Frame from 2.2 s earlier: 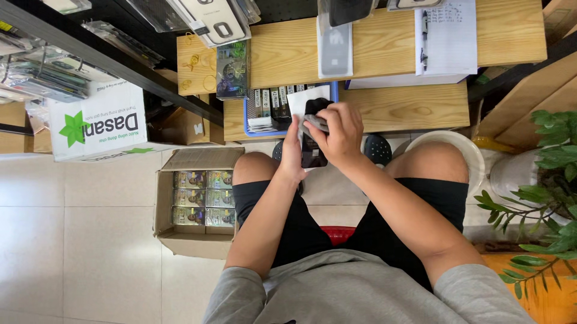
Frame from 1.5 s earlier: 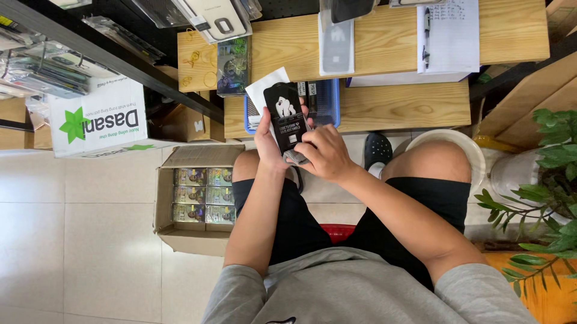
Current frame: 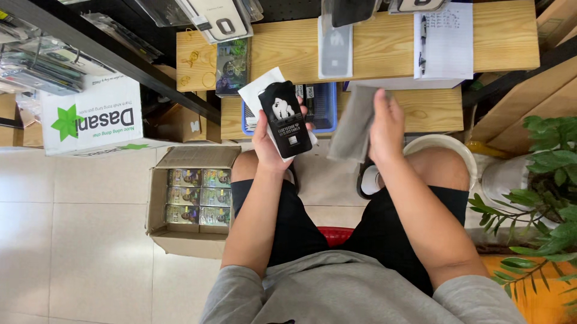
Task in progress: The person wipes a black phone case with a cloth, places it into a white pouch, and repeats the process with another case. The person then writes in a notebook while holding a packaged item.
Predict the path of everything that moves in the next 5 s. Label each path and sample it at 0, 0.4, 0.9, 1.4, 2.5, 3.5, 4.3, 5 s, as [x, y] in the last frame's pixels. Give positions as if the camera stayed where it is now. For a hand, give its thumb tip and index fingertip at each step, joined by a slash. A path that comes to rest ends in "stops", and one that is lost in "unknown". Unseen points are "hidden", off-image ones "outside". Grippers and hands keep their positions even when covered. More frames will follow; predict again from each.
grey cleaning cloth: [353, 124] [387, 88] [376, 66] [382, 60] stops
black phone screen protector with gorilla print: [286, 120] [299, 130] [303, 128] [314, 133] [394, 100] [396, 108] [330, 138] hidden
white pouch: [259, 93] [279, 99] [284, 98] [300, 98] [331, 130] [346, 152] [328, 142] [324, 138]
left hand: [260, 109]/[290, 95] [276, 114]/[311, 107] [284, 114]/[313, 103] [294, 108]/[330, 112] [331, 135]/[320, 145] [346, 152]/[334, 156] [330, 130]/[328, 131] [315, 118]/[321, 124]
right hand: [381, 93]/[371, 93] [392, 78]/[397, 61] [387, 54]/[392, 29] [360, 73]/[339, 75] [460, 50]/[417, 52] [448, 51]/[402, 60] [342, 91]/[324, 107] [334, 107]/[332, 111]

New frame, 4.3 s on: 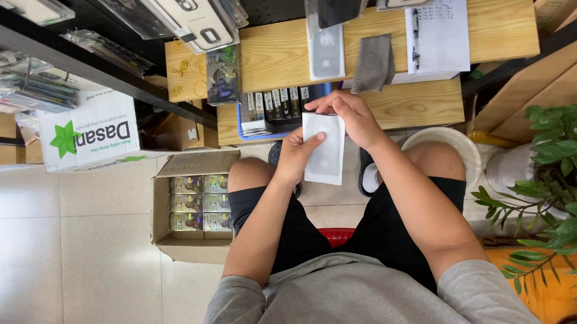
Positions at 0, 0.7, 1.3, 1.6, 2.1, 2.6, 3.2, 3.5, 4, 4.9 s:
white pouch: [323, 148] [319, 144] [303, 103] [323, 94] [319, 99] [314, 97] [305, 96] [318, 93] [321, 98] [326, 61]
left hand: [325, 135]/[323, 135] [309, 123]/[316, 128] [291, 96]/[284, 91] [312, 99]/[293, 89] [311, 103]/[290, 96] [295, 101]/[285, 80] [289, 100]/[264, 77] [309, 105]/[297, 90] [312, 106]/[295, 100] [290, 95]/[282, 85]
right hand: [332, 97]/[316, 113] [326, 113]/[325, 117] [319, 122]/[319, 117] [342, 89]/[348, 82] [315, 105]/[348, 92] [331, 97]/[341, 85] [319, 113]/[331, 70] [333, 93]/[339, 87] [318, 103]/[342, 93] [331, 88]/[327, 75]

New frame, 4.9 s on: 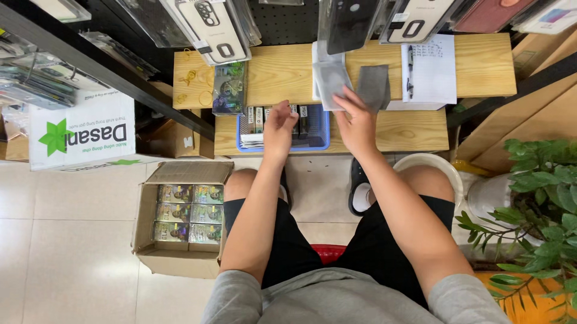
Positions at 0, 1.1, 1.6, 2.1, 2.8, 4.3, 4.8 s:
white pouch: [333, 85] [321, 100] hidden hidden hidden hidden hidden
stack of white pouches: [324, 65] [320, 99] [317, 75] [316, 76] [313, 101] [318, 92] [325, 88]
left hand: [295, 113]/[288, 103] [310, 113]/[298, 106] [310, 86]/[302, 71] [309, 91]/[307, 88] [311, 118]/[308, 97] [317, 110]/[309, 95] [300, 104]/[301, 94]
right hand: [335, 109]/[332, 97] [320, 108]/[330, 99] [326, 90]/[329, 85] [325, 93]/[329, 88] [322, 110]/[333, 100] [329, 97]/[332, 93] [354, 81]/[355, 77]

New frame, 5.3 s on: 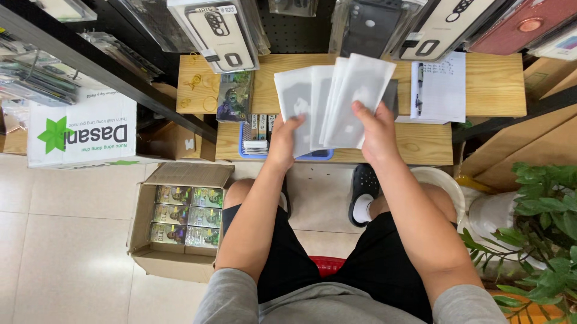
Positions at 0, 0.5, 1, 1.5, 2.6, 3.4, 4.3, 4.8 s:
stack of white pouches: [332, 106] [329, 111] [330, 97] [324, 89] [383, 166] [371, 270] [418, 314] [357, 316]
holographic screen protector box: [234, 96] [234, 96] [234, 96] [234, 96] [263, 100] outside outside outside
left hand: [305, 114]/[302, 106] [312, 112]/[312, 110] [324, 108]/[320, 89] [319, 99]/[307, 71] [273, 143]/[240, 102] outside/[296, 307] outside outside/[315, 305]
right hand: [354, 99]/[358, 93] [343, 104]/[347, 98] [333, 105]/[335, 101] [326, 99]/[335, 82] [385, 181]/[391, 160] [382, 277]/[376, 250] outside/[429, 302] outside/[362, 312]

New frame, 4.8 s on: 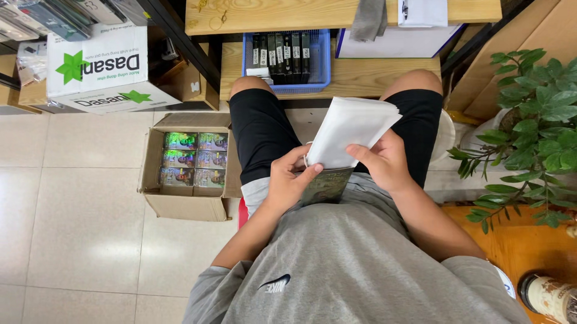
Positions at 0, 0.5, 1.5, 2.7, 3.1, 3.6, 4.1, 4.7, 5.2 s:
stack of white pouches: [351, 133] [327, 160] hidden hidden hidden hidden hidden hidden hidden
holographic screen protector box: [325, 183] [324, 182] [322, 181] [321, 180] [321, 175] [273, 153] [263, 141] [260, 122] [256, 124]
white lined notebook: [423, 10] [423, 10] [423, 10] [423, 10] [423, 10] [423, 10] [424, 3] [433, 21] [330, 125]
black and clear pen: [405, 9] [405, 9] [405, 9] [405, 9] [405, 9] [405, 9] outside [441, 15] [316, 133]
left hand: [320, 167]/[316, 148] [320, 170]/[315, 149] [312, 172]/[313, 161] [318, 171]/[315, 160] [315, 157]/[319, 146] [251, 122]/[254, 117] [242, 104]/[245, 101] [233, 89]/[226, 83] [285, 127]/[326, 112]
right hand: [350, 147]/[355, 128] [337, 162]/[342, 134] [334, 171]/[340, 160] [335, 168]/[334, 156] [334, 156]/[332, 145] [410, 39]/[416, 26] [402, 31]/outside [441, 34]/[439, 23] [321, 147]/[317, 148]

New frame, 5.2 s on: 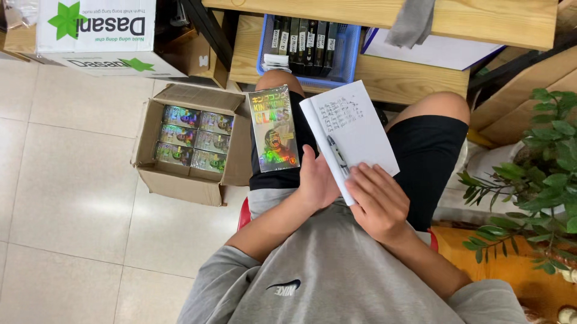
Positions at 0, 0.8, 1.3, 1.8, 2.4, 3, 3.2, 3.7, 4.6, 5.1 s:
white lined notebook: [350, 140] [347, 179] [354, 199] [353, 201] stops
black and clear pen: [339, 157] [365, 209] [369, 235] [381, 257] [377, 268] [377, 267] [378, 269] [380, 269] [387, 266] [384, 265]
left hand: [306, 145]/[352, 132] [297, 171]/[347, 172] [302, 178]/[350, 191] [304, 178]/[353, 179] [307, 181]/[351, 185] stops
right hand: [346, 183]/[342, 183] [376, 214]/[384, 210] [381, 236]/[351, 209] [345, 227]/[349, 224] [343, 230]/[345, 231] [344, 228]/[347, 232] [345, 227]/[348, 232] [347, 226]/[350, 231] [352, 225]/[353, 229] [352, 224]/[353, 229]

